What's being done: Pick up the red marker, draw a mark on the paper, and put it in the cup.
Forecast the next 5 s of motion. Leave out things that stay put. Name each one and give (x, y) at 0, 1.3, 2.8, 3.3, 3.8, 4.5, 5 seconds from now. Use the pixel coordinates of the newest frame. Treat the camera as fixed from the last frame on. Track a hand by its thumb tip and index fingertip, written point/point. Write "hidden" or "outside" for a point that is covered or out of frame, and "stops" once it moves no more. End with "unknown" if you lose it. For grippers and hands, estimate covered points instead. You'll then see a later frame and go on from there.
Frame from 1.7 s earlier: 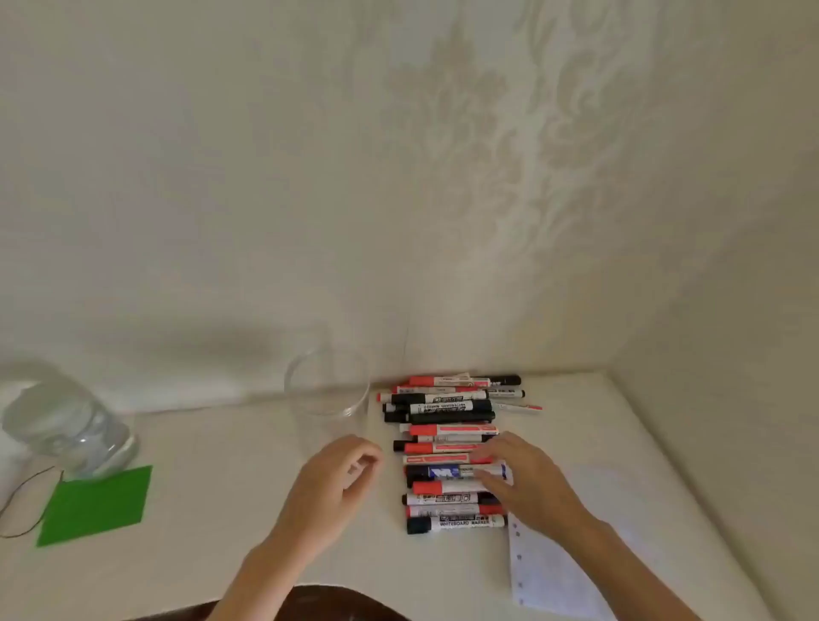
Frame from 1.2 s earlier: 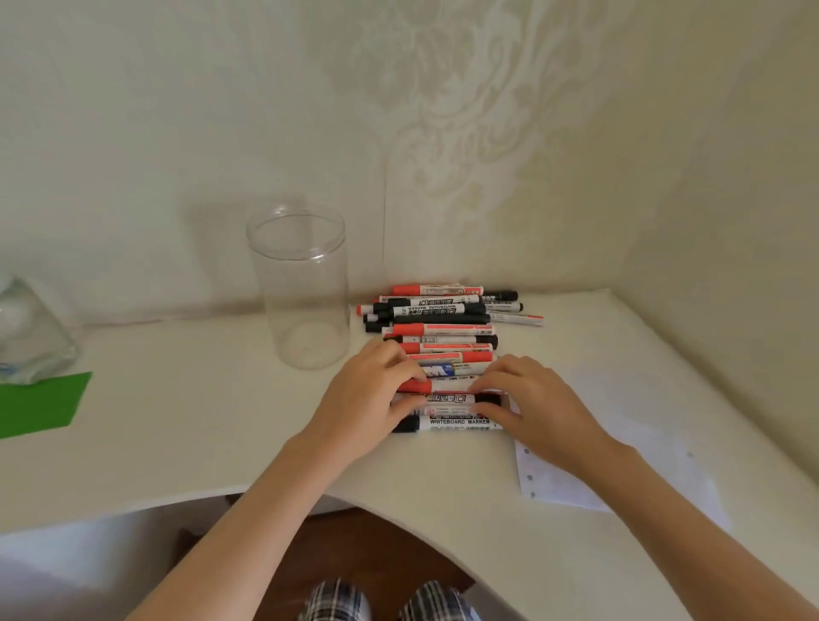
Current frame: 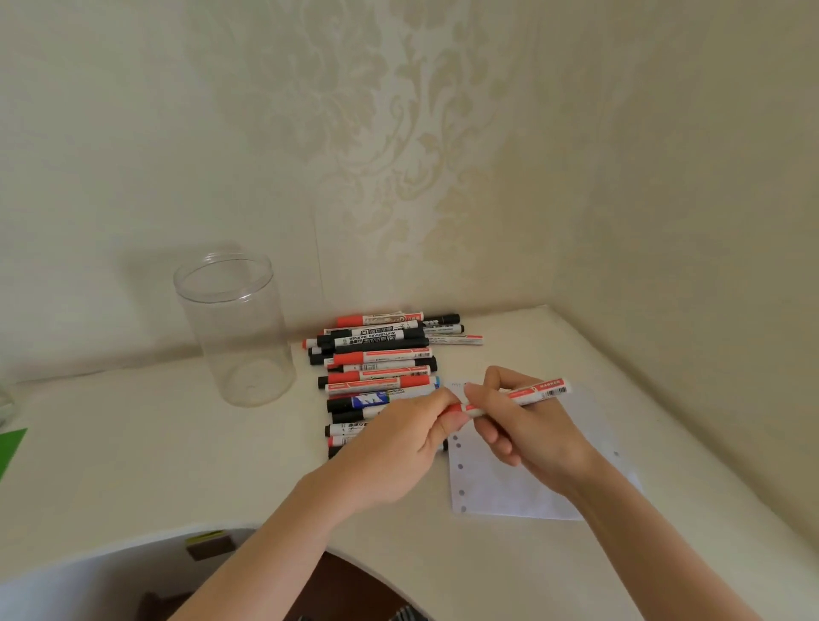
red marker with red and white label: (505, 398) (530, 364) (517, 373) (519, 374) (546, 355) (488, 379) (479, 384)
left hand: (470, 411)/(471, 421) (477, 420)/(467, 410) (479, 437)/(472, 430) (479, 438)/(471, 433) (472, 400)/(463, 390) (457, 404)/(449, 384) (452, 398)/(447, 381)
right hand: (463, 385)/(488, 414) (495, 352)/(495, 368) (476, 375)/(491, 394) (486, 373)/(499, 391) (508, 335)/(505, 364) (462, 359)/(483, 389) (447, 365)/(473, 396)

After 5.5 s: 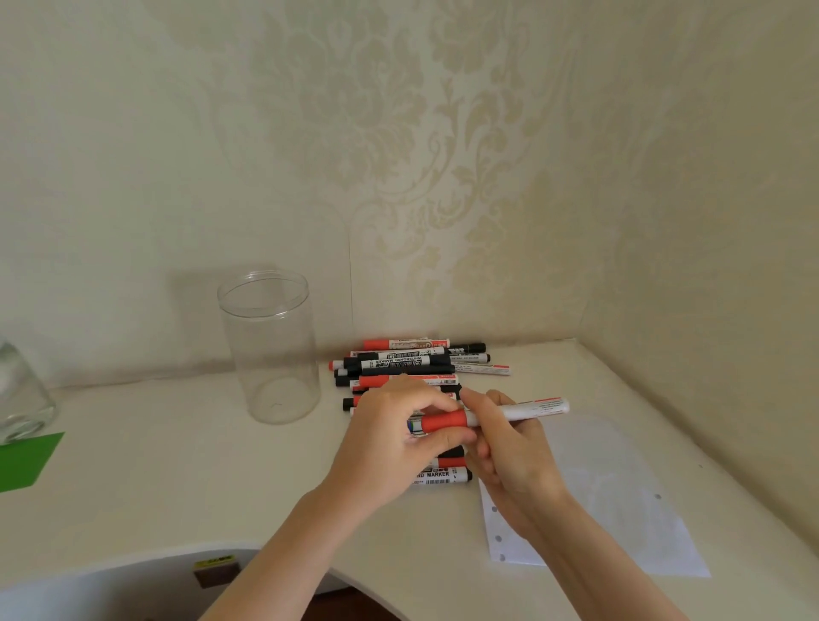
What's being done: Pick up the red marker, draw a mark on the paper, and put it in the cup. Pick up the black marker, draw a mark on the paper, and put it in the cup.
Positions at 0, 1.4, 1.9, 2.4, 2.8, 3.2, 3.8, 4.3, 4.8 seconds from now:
red marker with red and white label: (494, 414) (281, 313) (282, 359) stops
black whiteboard marker: (438, 476) (438, 476) (394, 455) (454, 381) (508, 398) (586, 387) (553, 391) stops
left hand: (476, 432)/(463, 410) (273, 291)/(270, 288) (283, 283)/(277, 269) (422, 397)/(420, 395) (473, 411)/(478, 422) (489, 429)/(498, 428) (501, 455)/(518, 464) (501, 452)/(518, 462) (497, 450)/(513, 460)
right hand: (461, 391)/(487, 426) (400, 455)/(400, 444) (397, 450)/(399, 438) (438, 380)/(446, 387) (463, 380)/(496, 408) (555, 374)/(557, 393) (514, 394)/(532, 406) (520, 394)/(540, 409) (524, 400)/(544, 411)

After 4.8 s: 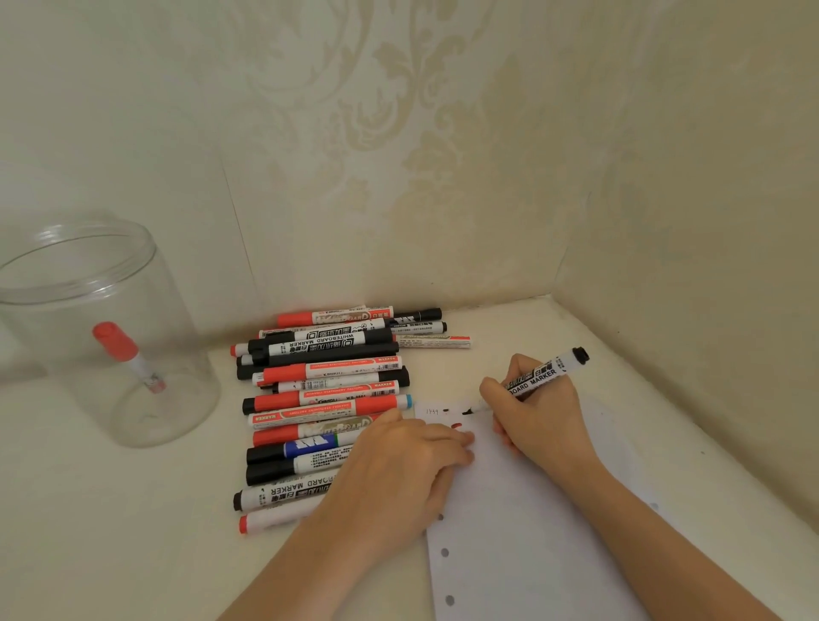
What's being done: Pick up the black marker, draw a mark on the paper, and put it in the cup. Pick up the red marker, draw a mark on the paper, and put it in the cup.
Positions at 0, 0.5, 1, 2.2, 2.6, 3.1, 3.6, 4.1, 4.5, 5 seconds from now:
black whiteboard marker: (531, 380) (527, 381) (555, 370) (431, 403) (396, 407) (41, 215) (5, 184) (139, 351) stops
slim white marker with red cap: (283, 515) (283, 515) (283, 515) (283, 515) (283, 515) (283, 515) (288, 534) (350, 425) (460, 431) (511, 403)
left hand: (452, 460)/(475, 467) (454, 460)/(474, 467) (460, 445)/(484, 432) (342, 437)/(350, 415) (310, 432)/(321, 408) outside outside (86, 214)/(91, 207) (423, 420)/(431, 424) (474, 423)/(464, 399)
right hand: (489, 384)/(514, 400) (482, 386)/(507, 401) (505, 351)/(524, 381) (398, 392)/(411, 425) (361, 379)/(355, 404) (319, 510)/(316, 473) (302, 499)/(313, 461) (362, 398)/(366, 413) (412, 375)/(448, 419) (477, 370)/(517, 399)

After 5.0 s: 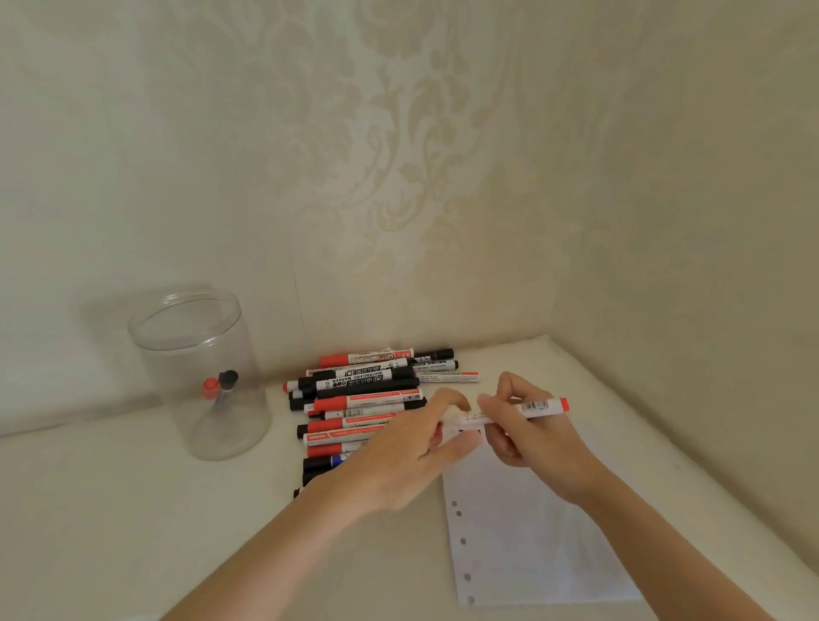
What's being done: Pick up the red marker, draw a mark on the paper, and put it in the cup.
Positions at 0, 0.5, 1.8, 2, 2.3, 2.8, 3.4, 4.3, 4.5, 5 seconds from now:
slim white marker with red cap: (502, 414) (531, 398) (529, 402) (536, 401) (532, 401) (534, 402) (550, 397) (499, 430) (476, 436) (453, 441)
left hand: (479, 433)/(472, 418) (472, 477)/(495, 465) (476, 469)/(496, 469) (476, 470)/(497, 470) (476, 471)/(497, 471) (476, 471)/(497, 470) (469, 421)/(475, 397) (411, 448)/(410, 436) (417, 456)/(414, 441) (411, 456)/(407, 443)
right hand: (481, 396)/(511, 416) (498, 387)/(500, 403) (500, 409)/(517, 423) (505, 408)/(522, 421) (503, 413)/(522, 425) (503, 407)/(519, 421) (507, 385)/(523, 404) (471, 415)/(487, 441) (454, 419)/(464, 448) (430, 432)/(442, 451)

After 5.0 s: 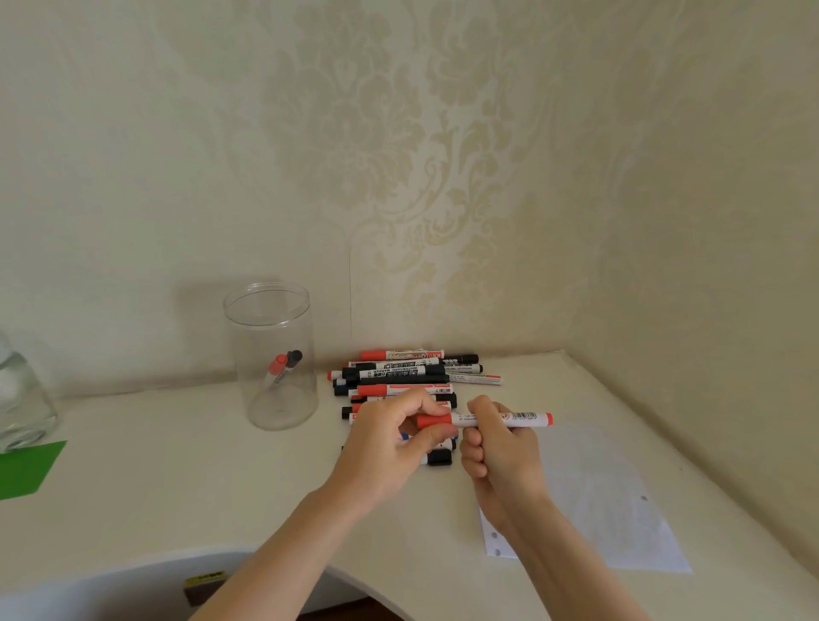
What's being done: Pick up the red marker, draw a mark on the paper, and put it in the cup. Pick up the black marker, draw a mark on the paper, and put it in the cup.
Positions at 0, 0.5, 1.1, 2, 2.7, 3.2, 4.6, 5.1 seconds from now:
slim white marker with red cap: (485, 420) (370, 360) (275, 306) (282, 353) stops
black whiteboard marker: (433, 457) (433, 457) (433, 457) (528, 395) (577, 394) (570, 402) stops
left hand: (452, 426)/(449, 415) (345, 342)/(351, 345) (271, 281)/(266, 273) (501, 394)/(508, 393) (477, 437)/(483, 440) (509, 452)/(523, 457) stops
right hand: (466, 411)/(478, 424) (425, 375)/(415, 398) (372, 459)/(374, 446) (489, 372)/(498, 399) (551, 375)/(539, 390) (531, 391)/(552, 418) (529, 407)/(548, 417) (533, 407)/(552, 417)

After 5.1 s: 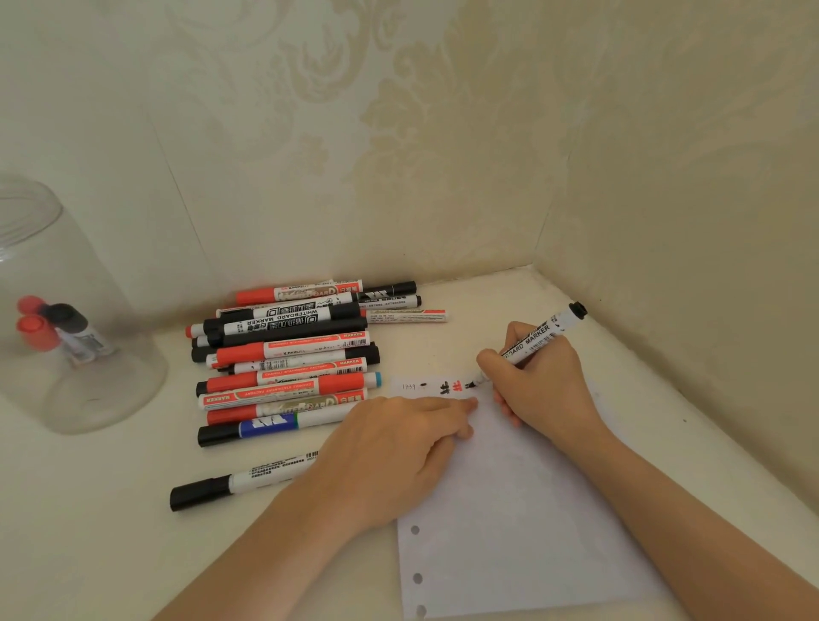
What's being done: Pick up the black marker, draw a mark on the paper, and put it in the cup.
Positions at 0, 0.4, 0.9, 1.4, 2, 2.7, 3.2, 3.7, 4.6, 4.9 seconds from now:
black whiteboard marker: (534, 343) (535, 342) (551, 337) (548, 323) (481, 384) (418, 402) (284, 362) outside outside outside
black marker with white barrel: (252, 479) (252, 479) (252, 479) (252, 479) (252, 479) (252, 479) (252, 479) (252, 479) (334, 367) (440, 360)
left hand: (447, 428)/(468, 437) (447, 427)/(469, 435) (445, 424)/(469, 429) (409, 354)/(430, 338) (346, 439)/(356, 405) (351, 435)/(348, 402) (205, 372)/(227, 342) outside (257, 386)/(279, 354) (360, 389)/(383, 380)
right hand: (488, 354)/(514, 369) (486, 355)/(512, 370) (502, 340)/(520, 359) (491, 304)/(501, 323) (439, 365)/(475, 412) (378, 395)/(385, 423) (327, 327)/(305, 383) (207, 523)/(222, 464) (263, 385)/(265, 366) (341, 328)/(349, 383)

